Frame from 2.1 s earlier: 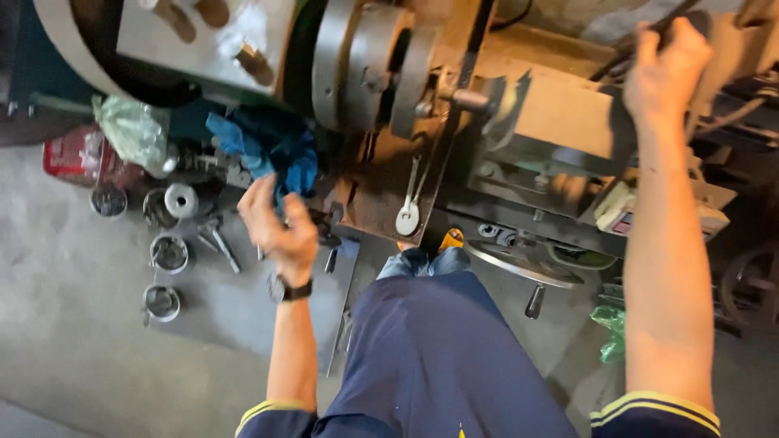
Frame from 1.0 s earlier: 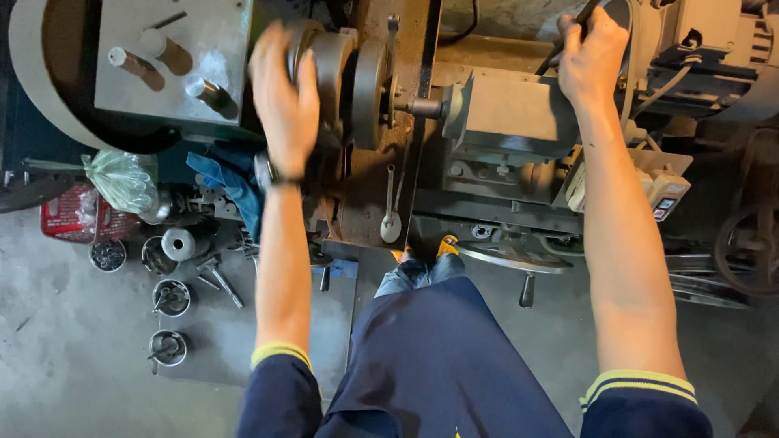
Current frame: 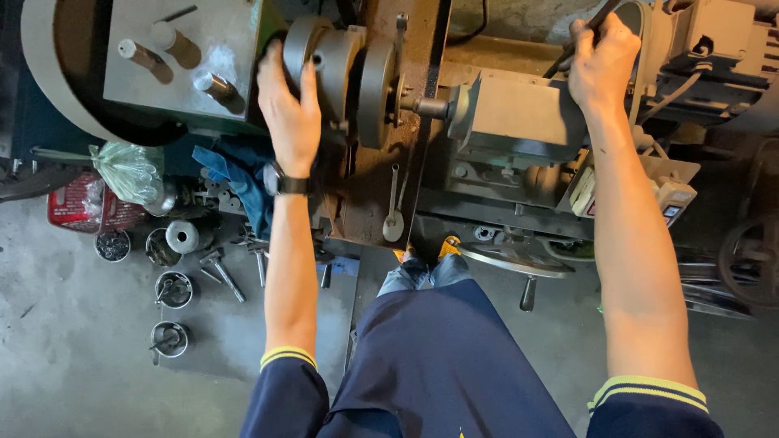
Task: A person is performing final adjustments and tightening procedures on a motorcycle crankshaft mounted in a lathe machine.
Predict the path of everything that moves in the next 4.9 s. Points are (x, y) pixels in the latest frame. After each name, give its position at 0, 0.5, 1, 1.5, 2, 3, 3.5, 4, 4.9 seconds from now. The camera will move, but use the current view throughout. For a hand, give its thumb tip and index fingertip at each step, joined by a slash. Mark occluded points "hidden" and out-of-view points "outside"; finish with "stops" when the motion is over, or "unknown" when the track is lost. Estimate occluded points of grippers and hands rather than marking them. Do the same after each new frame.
dark metal rod: (582, 36) (570, 22) (409, 27) (498, 30) (579, 33) (586, 42) hidden hidden (592, 34)
round steel lathe chuck with crankshaft: (329, 83) (337, 91) (342, 95) (339, 78) (326, 82) (343, 86) (348, 90) (342, 76) (336, 83)
left hand: (306, 73)/(278, 49) (322, 30)/(301, 21) (333, 26)/(307, 36) (325, 48)/(310, 42) (302, 93)/(282, 68) (317, 52)/(301, 27) (338, 19)/(318, 33) (326, 48)/(308, 41) (320, 66)/(299, 51)
right hand: (587, 23)/(580, 31) (555, 12)/(555, 13) outside/(403, 8) unknown

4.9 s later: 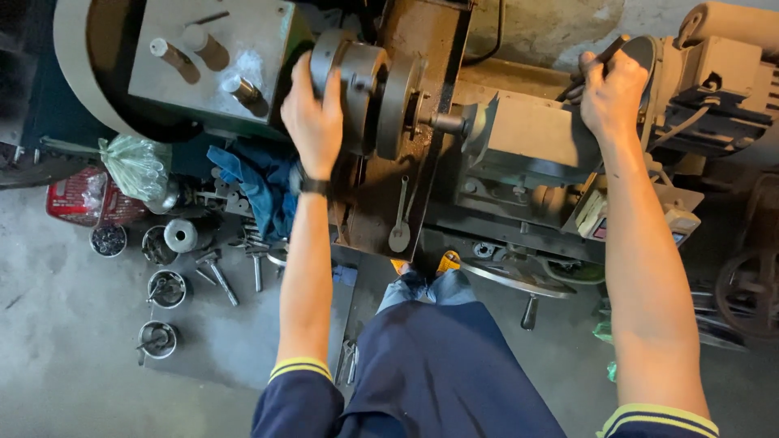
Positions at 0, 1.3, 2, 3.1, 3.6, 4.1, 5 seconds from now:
dark metal rod: (594, 66) (441, 59) (568, 73) hidden hidden hidden (602, 66)
small handwheel with black handle: (278, 257) (278, 257) (278, 257) (278, 257) (291, 252) (324, 260) (324, 260)
left hand: (338, 78)/(319, 63) (351, 49)/(327, 52) (337, 121)/(317, 103) (300, 222)/(297, 208) (286, 251)/(273, 259) (282, 230)/(265, 242) (343, 172)/(323, 151)
right hand: (589, 53)/(587, 76) (472, 5)/outside (585, 55)/(590, 49) unknown

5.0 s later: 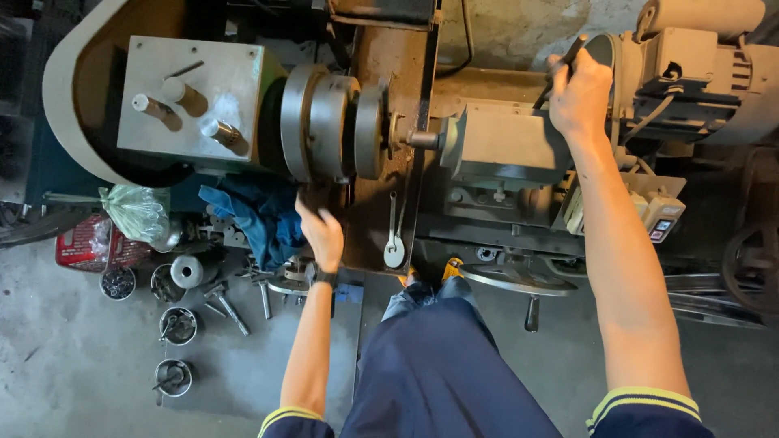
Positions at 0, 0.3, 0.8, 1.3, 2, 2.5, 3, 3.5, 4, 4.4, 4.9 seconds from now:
dark metal rod: (560, 71) (560, 70) (575, 74) hidden hidden (394, 229) stops
round steel lathe chuck with crankshaft: (320, 124) (323, 120) (320, 127) (336, 143) (338, 132) (335, 134) (336, 134) (335, 136) (324, 142) (333, 145) (333, 145)
small silver wrench: (392, 221) (392, 221) (392, 221) (392, 221) (388, 239) (405, 170) (398, 172) (403, 180) stops
left hand: (318, 203)/(295, 185) (290, 118)/(268, 96) (305, 181)/(274, 165) (312, 97)/(302, 89) (321, 84)/(307, 80) (317, 86)/(293, 75) (317, 87)/(298, 78) (313, 95)/(294, 86) (301, 157)/(274, 136) (309, 118)/(289, 103) (312, 135)/(287, 116)
right hand: (566, 60)/(557, 62) (563, 58)/(554, 62) (567, 83)/(556, 75) (385, 246)/(377, 244) (383, 222)/(387, 214) (407, 178)/(410, 169) (395, 174)/(399, 168) (403, 181)/(405, 176) (406, 180)/(409, 173) (399, 183)/(399, 176) (401, 183)/(402, 179)

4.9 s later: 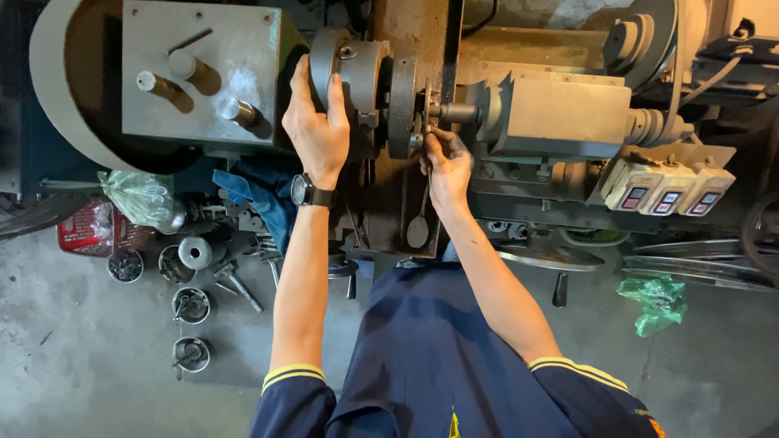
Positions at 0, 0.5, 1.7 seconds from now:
left hand: (334, 79)/(304, 56) (335, 143)/(303, 127) (335, 59)/(307, 39)

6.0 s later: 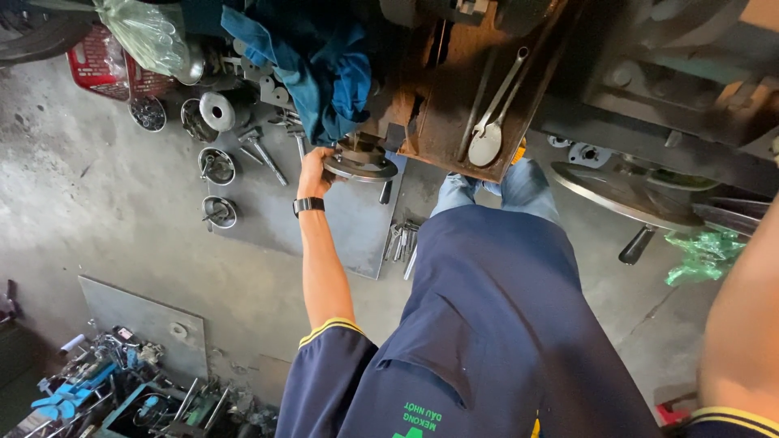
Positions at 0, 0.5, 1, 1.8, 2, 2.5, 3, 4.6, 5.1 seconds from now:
dark metal rod: (477, 103) (477, 103) (477, 103) (477, 103) (477, 103) (477, 103) (477, 103) outside outside
round steel lathe chuck with crankshaft: (420, 10) (420, 10) outside outside outside outside outside outside outside
small handwheel with black handle: (358, 165) (373, 200) stops
left hand: (330, 148)/(334, 152) outside outside outside (390, 22)/outside outside outside outside outside

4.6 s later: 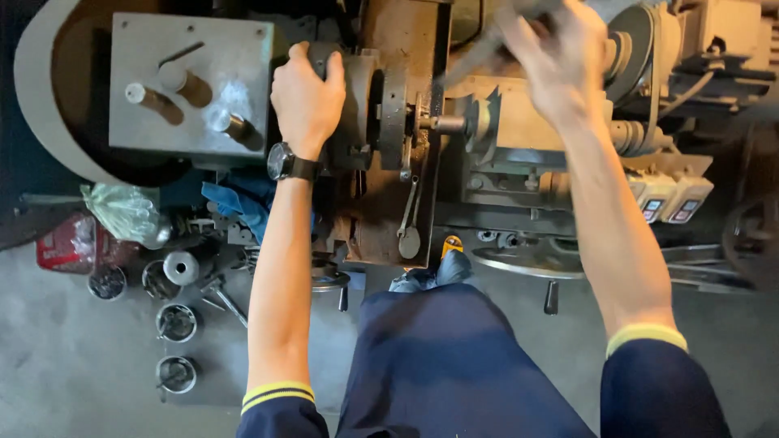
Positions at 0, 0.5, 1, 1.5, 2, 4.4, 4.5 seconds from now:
dark metal rod: (489, 46) (426, 50) (579, 35) (595, 43) (593, 45) hidden hidden
round steel lathe chuck with crankshaft: (348, 107) (354, 106) (344, 108) (339, 104) (344, 109) (323, 139) (323, 139)
small handwheel with black handle: (326, 280) (326, 280) (326, 280) (326, 280) (326, 280) (303, 281) (308, 275)
left hand: (336, 53)/(307, 44) (341, 51)/(314, 44) (334, 46)/(310, 49) (333, 159)/(307, 139) (333, 54)/(312, 43) (293, 280)/(275, 291) (299, 267)/(275, 266)
right hand: (503, 35)/(506, 36) (420, 23)/(422, 28) (567, 40)/(578, 30) (580, 44)/(580, 53) (580, 44)/(581, 57) unknown

